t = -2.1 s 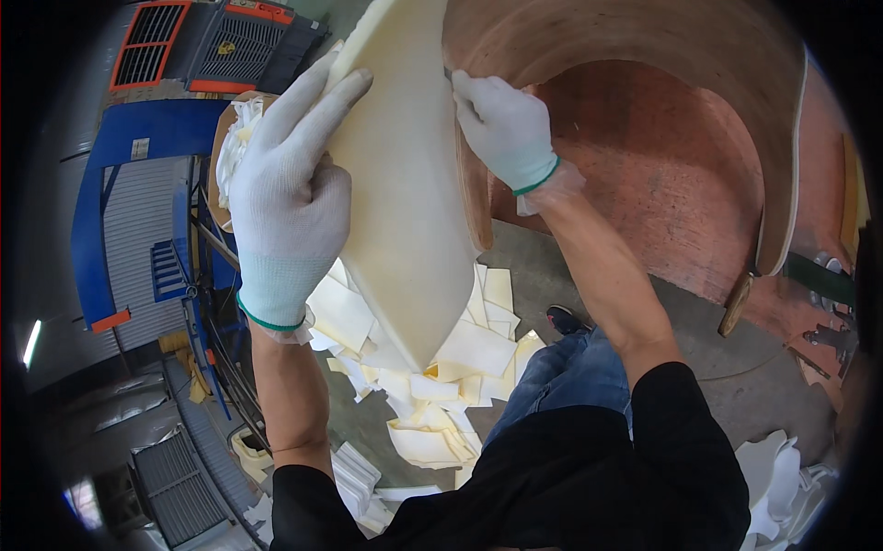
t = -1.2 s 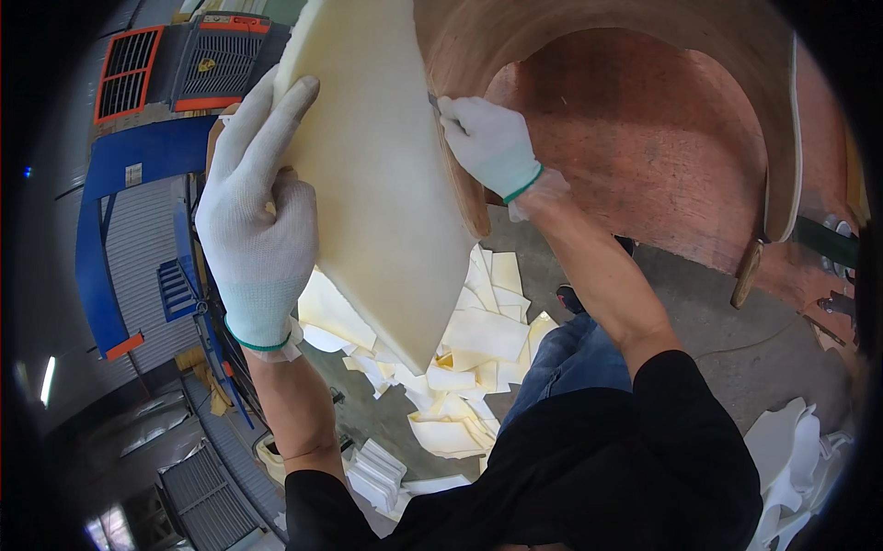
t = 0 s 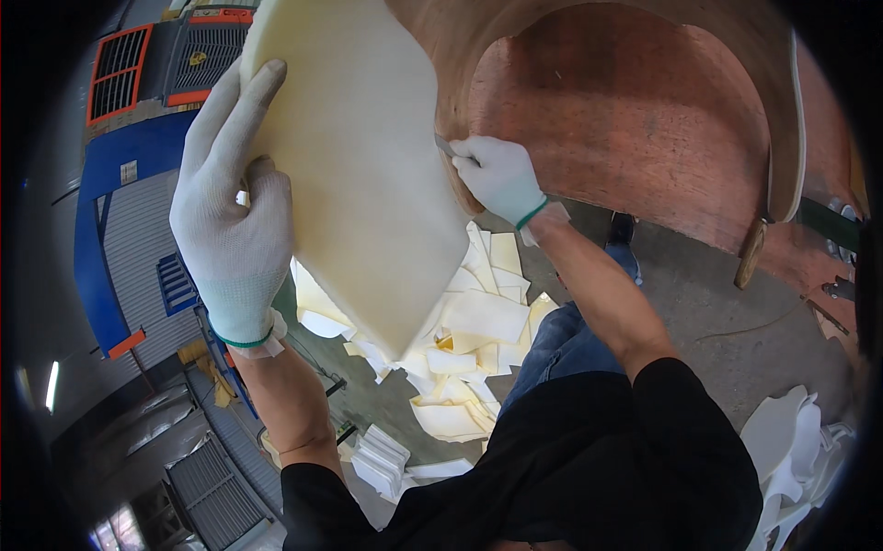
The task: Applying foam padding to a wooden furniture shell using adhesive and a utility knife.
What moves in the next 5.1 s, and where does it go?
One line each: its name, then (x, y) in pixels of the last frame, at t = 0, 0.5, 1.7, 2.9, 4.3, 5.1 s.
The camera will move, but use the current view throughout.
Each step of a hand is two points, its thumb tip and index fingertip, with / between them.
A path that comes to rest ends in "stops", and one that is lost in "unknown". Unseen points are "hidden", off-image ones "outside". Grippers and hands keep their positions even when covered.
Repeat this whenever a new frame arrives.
pale yellow foam sheet: (356, 165) (366, 179) (497, 205) (512, 297) (492, 333) (487, 389)
small metal cutting blade: (444, 145) (455, 172) hidden (461, 193) (492, 200) hidden
left hand: (247, 170)/(278, 73) (247, 178)/(275, 79) (271, 191)/(230, 134) (454, 246)/(453, 233) (410, 285)/(409, 272) (446, 377)/(448, 359)
right hand: (458, 158)/(454, 150) (469, 181)/(465, 173) (495, 195)/(490, 182) (472, 197)/(464, 188) (505, 202)/(497, 198) (655, 288)/(648, 275)

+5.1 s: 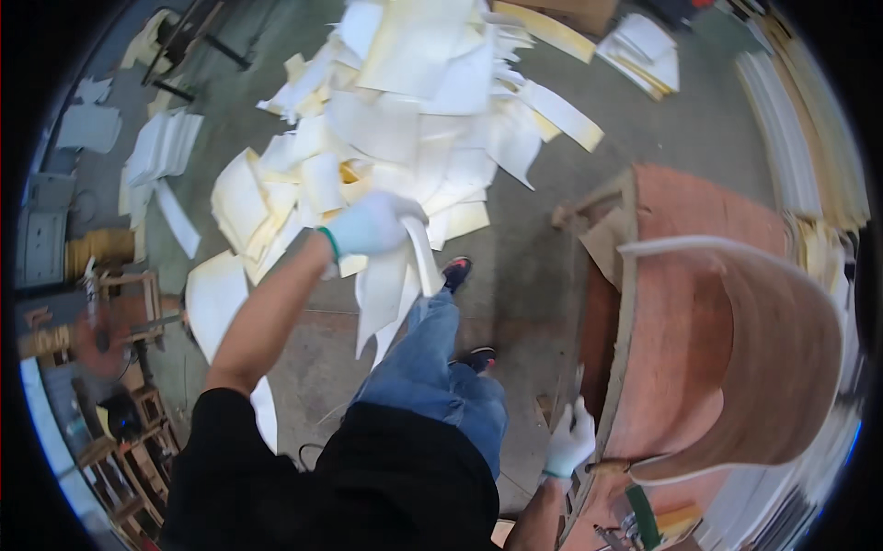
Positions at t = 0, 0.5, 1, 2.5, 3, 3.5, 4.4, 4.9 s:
pale yellow foam sheet: (393, 282) (305, 173) hidden hidden hidden hidden hidden hidden
small metal cutting blade: hidden hidden (484, 446) hidden hidden hidden hidden (617, 540)
curved wooden chair shell: (780, 358) (780, 358) (780, 358) (784, 359) (801, 350) (753, 355) (700, 340) (717, 338)
green adhesive spray gun: (637, 521) (637, 521) (637, 521) (637, 521) (637, 521) (637, 521) (637, 523) (611, 542)
left hand: (401, 228)/(423, 222) (301, 132)/(296, 125) (476, 222)/(490, 221) (630, 235)/(639, 214) (738, 183)/(731, 174) (770, 165)/(746, 158) (779, 214)/(768, 189) (776, 230)/(770, 211)
right hand: (571, 407)/(581, 399) (580, 419)/(591, 414) (476, 458)/(483, 462) (631, 451)/(642, 458) (747, 490)/(745, 488) (717, 540)/(717, 529) (626, 532)/(625, 531) outside/(588, 550)

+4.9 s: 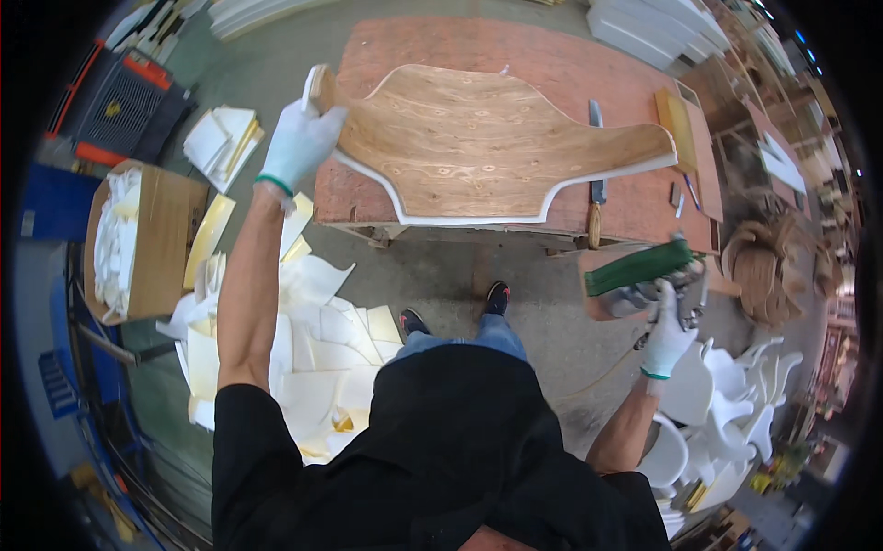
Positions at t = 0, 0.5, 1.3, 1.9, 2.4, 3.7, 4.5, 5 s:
curved wooden chair shell: (462, 145) (472, 135) (472, 131) (480, 133) (483, 135) (477, 133) stops
green adhesive spray gun: (644, 278) (541, 236) (515, 249) (557, 253) (588, 271) (565, 292) (539, 302) (526, 311)
left hand: (342, 109)/(329, 107) (332, 203)/(316, 169) (337, 227)/(320, 188) (333, 241)/(319, 206) (330, 243)/(316, 211) (331, 234)/(317, 203) (335, 231)/(312, 194) (334, 223)/(313, 187)
right hand: (667, 283)/(665, 279) (547, 241)/(557, 229) (523, 266)/(536, 251) (566, 269)/(577, 258) (601, 285)/(611, 273) (577, 313)/(588, 304) (553, 327)/(565, 317) (540, 340)/(550, 332)

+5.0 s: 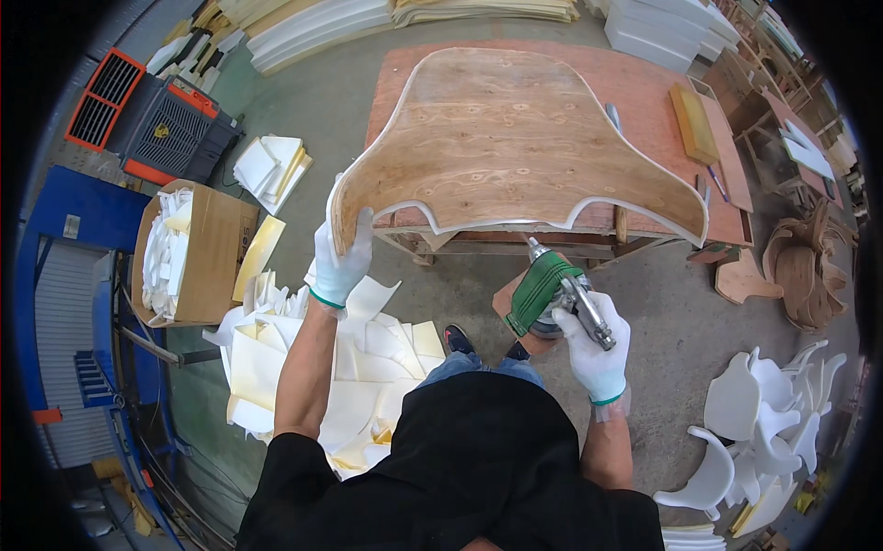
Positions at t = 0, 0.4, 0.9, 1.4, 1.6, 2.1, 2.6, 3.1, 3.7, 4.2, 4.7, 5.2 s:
curved wooden chair shell: (494, 141) (497, 143) (500, 142) (503, 140) (504, 139) (503, 141) (502, 139) (497, 142) (483, 150) (470, 148) stops
green adhesive spray gun: (552, 296) (576, 310) (595, 321) (621, 317) (621, 306) (631, 309) (623, 320) (594, 321) (558, 345) (541, 371) (565, 364) (581, 361)
right hand: (560, 311)/(570, 304) (584, 325)/(593, 312) (598, 338)/(610, 329) (627, 330)/(639, 320) (628, 318)/(641, 307) (638, 321)/(650, 312) (630, 333)/(640, 324) (604, 334)/(616, 322) (565, 359)/(577, 349) (551, 382)/(566, 371) (573, 377)/(589, 368) (584, 375)/(601, 366)

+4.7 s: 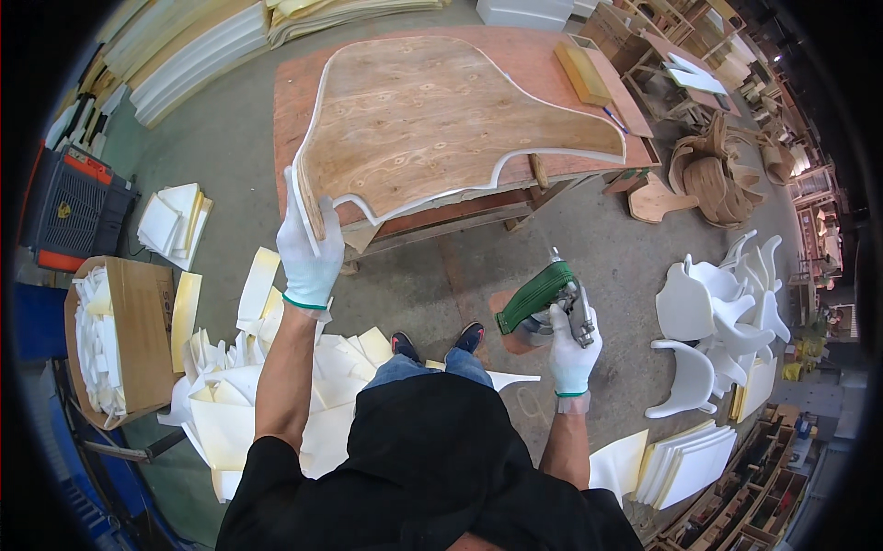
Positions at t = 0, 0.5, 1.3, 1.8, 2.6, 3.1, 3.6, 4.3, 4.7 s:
curved wooden chair shell: (411, 120) (413, 118) (414, 118) (416, 119) (417, 119) (417, 119) (417, 122) (418, 130) (412, 139)
green adhesive spray gun: (545, 300) (559, 293) (596, 303) (610, 315) (596, 320) (565, 314) (540, 320) (528, 314) (497, 308)
left hand: (325, 202)/(303, 172) (325, 204)/(300, 172) (327, 207)/(299, 173) (328, 207)/(301, 175) (327, 206)/(302, 173) (325, 206)/(301, 173) (320, 195)/(305, 172) (305, 167)/(291, 154) (291, 141)/(279, 131)
right hand: (557, 309)/(568, 296) (566, 303)/(578, 290) (607, 313)/(618, 302) (620, 331)/(631, 320) (607, 333)/(620, 322) (571, 321)/(581, 313) (546, 327)/(555, 315) (535, 322)/(544, 312) (502, 317)/(507, 307)

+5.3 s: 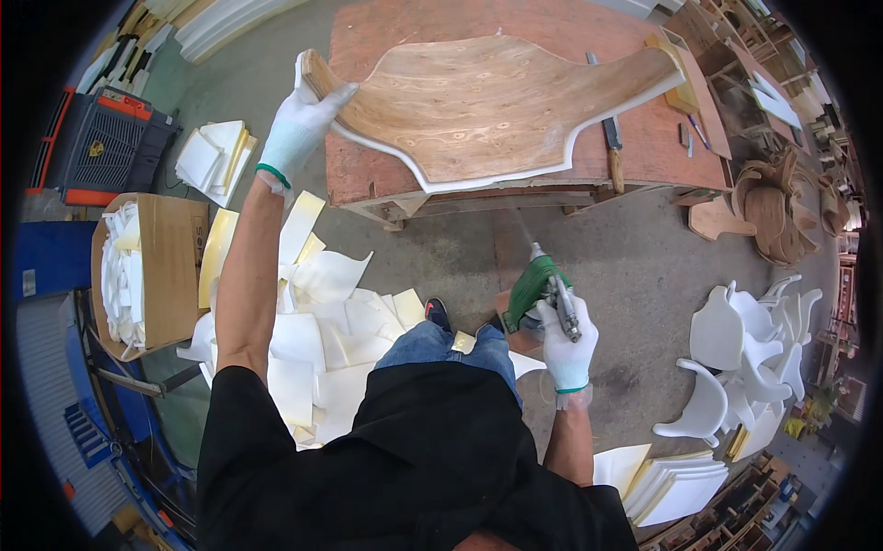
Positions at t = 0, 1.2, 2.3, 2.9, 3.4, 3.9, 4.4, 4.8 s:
curved wooden chair shell: (479, 113) (500, 103) stops
green adhesive spray gun: (539, 293) (562, 266) (540, 216) (510, 216) (503, 201) (497, 191) (499, 194) (509, 191)
left hand: (351, 90)/(339, 87) (377, 398)/(374, 403) (402, 406)/(400, 410) stops
right hand: (543, 307)/(554, 293) (572, 277)/(576, 266) (548, 226)/(552, 216) (516, 230)/(520, 216) (508, 226)/(516, 205) (501, 215)/(509, 194) (501, 209)/(503, 191) (508, 199)/(511, 188)

